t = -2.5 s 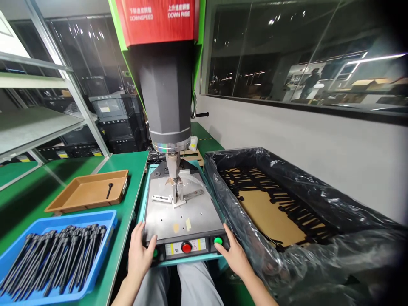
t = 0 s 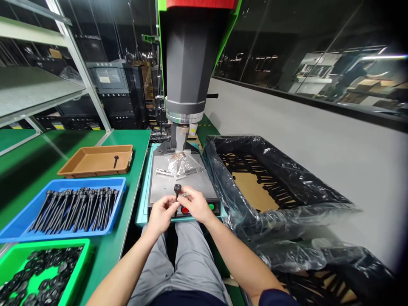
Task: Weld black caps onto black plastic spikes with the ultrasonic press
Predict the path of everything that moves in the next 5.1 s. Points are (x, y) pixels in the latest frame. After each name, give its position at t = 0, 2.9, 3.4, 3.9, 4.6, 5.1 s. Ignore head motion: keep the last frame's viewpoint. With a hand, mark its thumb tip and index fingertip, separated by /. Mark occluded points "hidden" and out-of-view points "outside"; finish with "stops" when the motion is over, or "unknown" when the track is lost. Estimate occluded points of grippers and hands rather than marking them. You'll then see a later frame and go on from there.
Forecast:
black plastic spike: hidden hidden hidden (224, 224) (171, 226) (179, 231)
small black cap: hidden hidden hidden (135, 239) (168, 220) (173, 218)
left hand: (179, 203)/(179, 201) (43, 302)/(44, 300) unknown

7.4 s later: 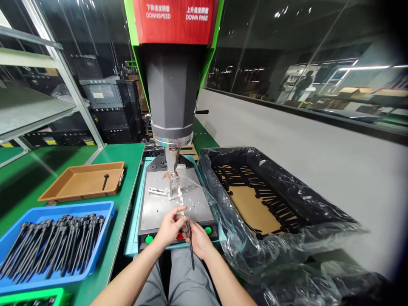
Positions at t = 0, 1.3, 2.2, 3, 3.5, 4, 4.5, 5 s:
black plastic spike: (191, 243) (170, 181) stops
small black cap: (187, 222) hidden (173, 175) stops
clear plastic film: (182, 196) (177, 189) (177, 197) (174, 197) (176, 196) (162, 206) (161, 219) (175, 209)
left hand: (188, 216)/(187, 207) (178, 203)/(179, 194) (176, 216)/(178, 209) (159, 178)/(167, 170) (159, 163)/(160, 162) (137, 182)/(138, 179) (129, 219)/(130, 216) (162, 188)/(156, 179)
right hand: (189, 219)/(187, 221) (172, 172)/(170, 171) (191, 223)/(182, 208) (189, 209)/(187, 211) (190, 208)/(187, 213) (185, 222)/(181, 228) (191, 231)/(188, 235) (193, 233)/(191, 238)

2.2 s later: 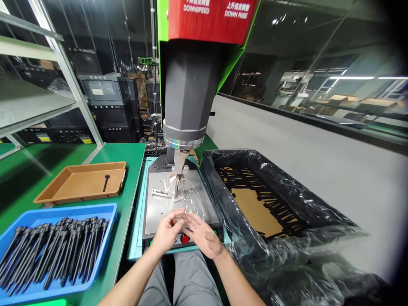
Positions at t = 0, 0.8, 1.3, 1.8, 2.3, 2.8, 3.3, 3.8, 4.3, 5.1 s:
clear plastic film: (185, 200) (182, 200) (185, 199) (171, 209) (167, 223) (183, 212) (185, 208) (178, 209) (178, 216) (182, 230)
left hand: (186, 220)/(187, 213) (165, 180)/(173, 172) (165, 165)/(166, 163) (144, 185)/(144, 180) (135, 223)/(134, 219) (168, 191)/(162, 181) (167, 172)/(167, 173) (159, 188)/(161, 194) (145, 202)/(148, 206) (152, 202)/(154, 205)
right hand: (202, 228)/(190, 212) (199, 213)/(196, 215) (200, 212)/(197, 217) (195, 227)/(190, 233) (200, 235)/(197, 240) (204, 238)/(200, 243) (213, 231)/(208, 236) (212, 234)/(203, 229) (209, 220)/(209, 222) (208, 216)/(209, 219)

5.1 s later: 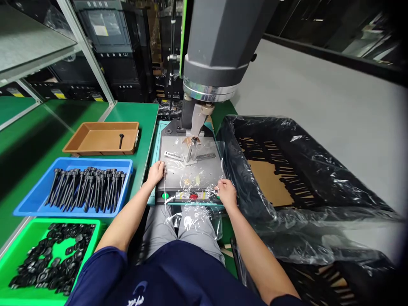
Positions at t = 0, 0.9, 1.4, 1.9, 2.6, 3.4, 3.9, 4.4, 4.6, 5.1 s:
clear plastic film: (192, 189) (193, 187) (193, 188) (190, 190) (192, 199) (193, 200) (191, 198) (190, 197) (189, 197) (193, 193)
left hand: (164, 162)/(166, 165) (164, 203)/(164, 199) (166, 200)/(167, 198) (158, 205)/(159, 209) (164, 207)/(162, 204) (164, 205)/(165, 208) (159, 200)/(158, 204) (161, 202)/(160, 204) (158, 200)/(156, 195) (178, 165)/(176, 164)
right hand: (219, 179)/(219, 183) (219, 180)/(219, 182) (220, 181)/(219, 183) (220, 186)/(220, 189) (220, 193)/(220, 196) (221, 194)/(221, 197) (223, 198)/(223, 201) (223, 192)/(224, 190) (219, 180)/(217, 177) (217, 179)/(214, 177)

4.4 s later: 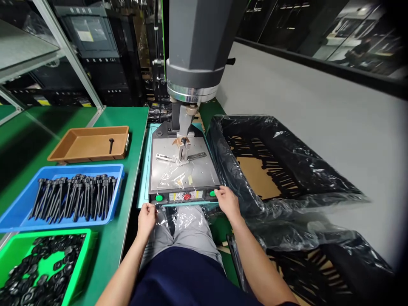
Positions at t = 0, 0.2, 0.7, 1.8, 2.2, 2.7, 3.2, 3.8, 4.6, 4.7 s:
clear plastic film: (184, 197) (182, 197) (186, 193) (185, 189) (182, 187) (181, 193) (182, 197) stops
left hand: (154, 205)/(153, 207) (151, 203)/(149, 198) (170, 167)/(167, 165) (167, 153)/(164, 157) (178, 161)/(178, 162) (172, 164)/(172, 161) (175, 178)/(174, 174) (166, 174)/(164, 173) stops
right hand: (214, 189)/(216, 187) (210, 178)/(208, 175) (208, 177)/(206, 175) (209, 173)/(206, 173) (183, 175)/(184, 151) (180, 175)/(184, 172) (182, 173)/(185, 170) (180, 183)/(183, 175) (180, 170)/(186, 174) (180, 172)/(184, 172)

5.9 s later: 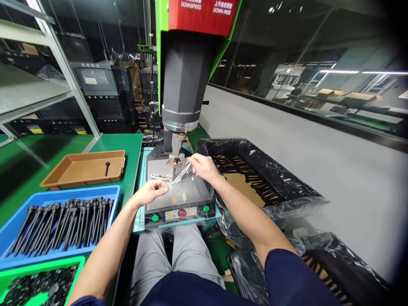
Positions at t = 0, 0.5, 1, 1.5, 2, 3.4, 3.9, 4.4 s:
clear plastic film: (180, 191) (182, 183) (175, 174) (175, 171) (174, 175) (172, 178) stops
left hand: (168, 190)/(166, 192) (167, 189)/(165, 192) (155, 176)/(153, 181) (153, 156)/(149, 159) (152, 158)/(148, 162) (146, 164)/(144, 165) (148, 200)/(145, 198) (152, 217)/(147, 209)
right hand: (188, 158)/(190, 165) (198, 146)/(200, 153) (199, 142)/(201, 149) (198, 144)/(199, 149) (197, 146)/(198, 151) (201, 148)/(202, 153) (213, 196)/(213, 192) (208, 208)/(214, 199)

